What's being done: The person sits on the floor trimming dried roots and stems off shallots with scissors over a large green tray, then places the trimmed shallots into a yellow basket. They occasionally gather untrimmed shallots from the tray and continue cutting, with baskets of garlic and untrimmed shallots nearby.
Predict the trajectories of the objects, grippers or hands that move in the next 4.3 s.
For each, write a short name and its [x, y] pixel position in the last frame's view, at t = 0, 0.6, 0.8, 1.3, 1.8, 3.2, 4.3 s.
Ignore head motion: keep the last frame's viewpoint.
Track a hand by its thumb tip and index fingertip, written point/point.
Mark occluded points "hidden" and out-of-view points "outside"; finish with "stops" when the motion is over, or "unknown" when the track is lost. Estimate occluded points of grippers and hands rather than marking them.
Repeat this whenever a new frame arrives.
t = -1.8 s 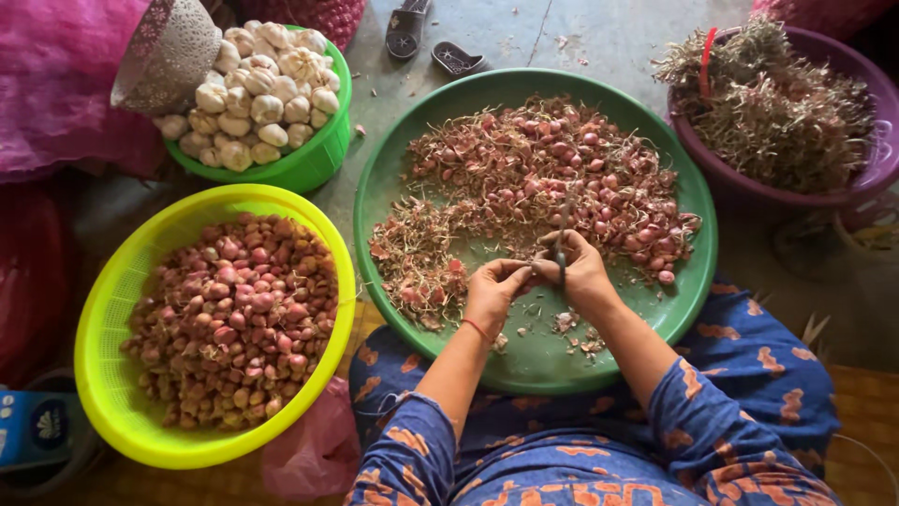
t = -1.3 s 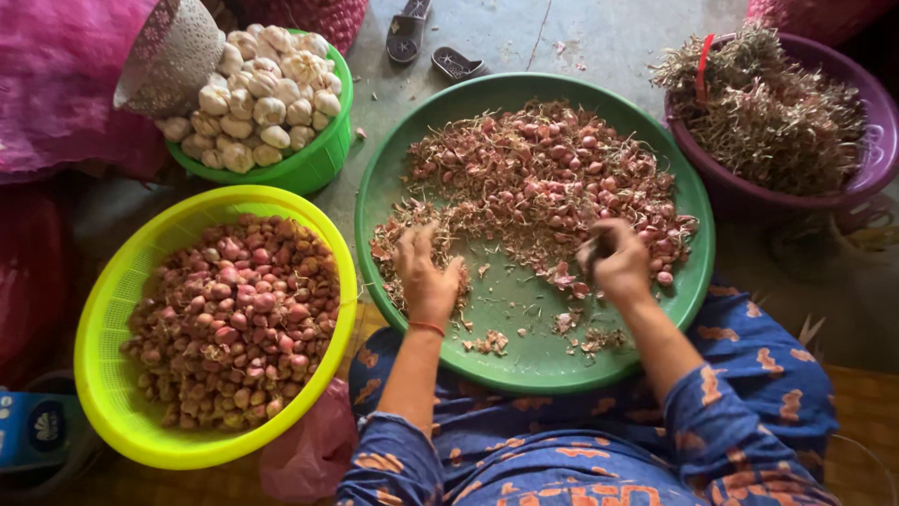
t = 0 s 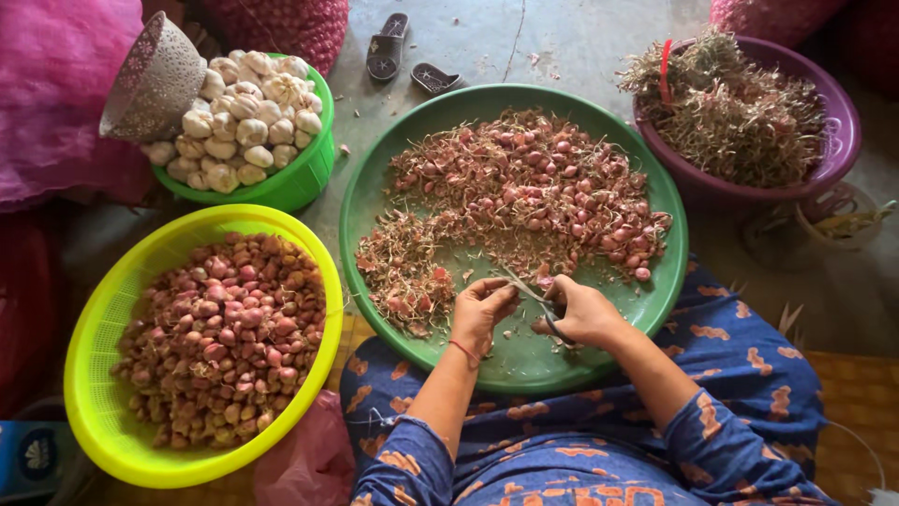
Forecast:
black-handled metal scissors: [538, 298] [536, 300] [537, 302] [540, 304] [524, 218] [544, 301] [536, 300]
right hand: [535, 330]/[547, 295] [532, 330]/[550, 308] [533, 330]/[550, 308] [535, 331]/[548, 312] [537, 223]/[533, 199] [537, 324]/[546, 308] [538, 331]/[545, 301]

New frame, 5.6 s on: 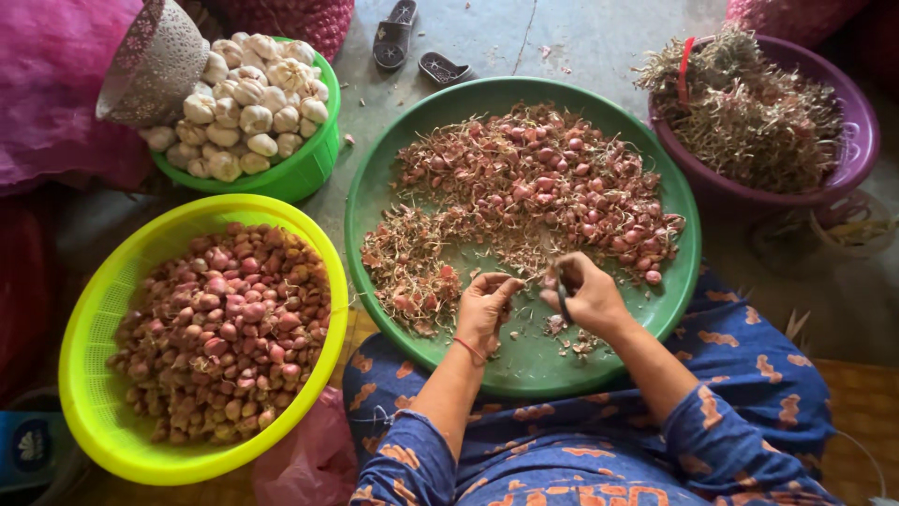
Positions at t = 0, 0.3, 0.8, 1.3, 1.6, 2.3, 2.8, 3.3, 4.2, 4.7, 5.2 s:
black-handled metal scissors: [559, 284] [540, 299] [547, 296] [546, 302] [592, 225] [551, 241] [541, 267] [545, 299] [555, 264] [548, 295] [604, 253]
right hand: [540, 300]/[549, 272] [536, 328]/[548, 305] [543, 326]/[553, 304] [542, 328]/[549, 311] [581, 231]/[595, 214] [574, 252]/[566, 230] [520, 275]/[533, 252] [539, 324]/[550, 304] [531, 282]/[538, 263] [545, 324]/[562, 298] [596, 285]/[605, 259]

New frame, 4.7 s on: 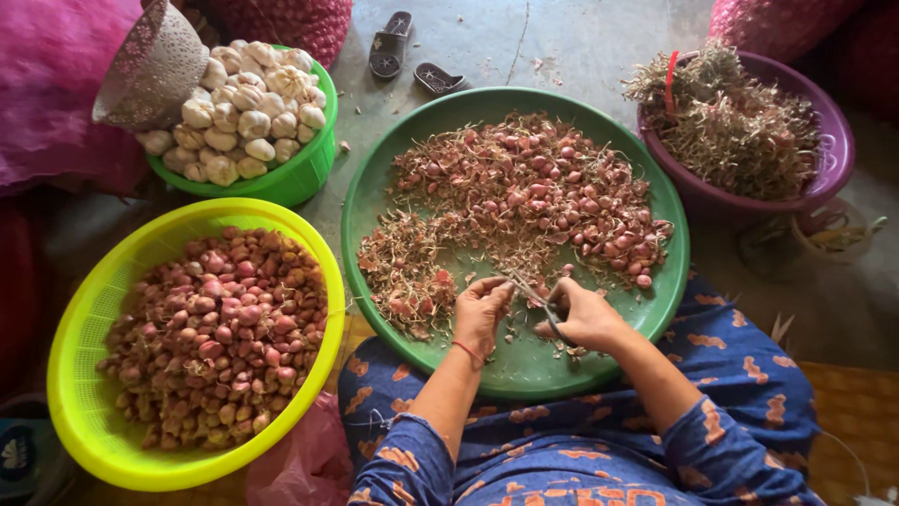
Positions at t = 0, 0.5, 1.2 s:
black-handled metal scissors: [541, 301] [595, 259] [558, 265]
right hand: [539, 329]/[555, 304] [588, 291]/[597, 265] [574, 275]/[566, 248]

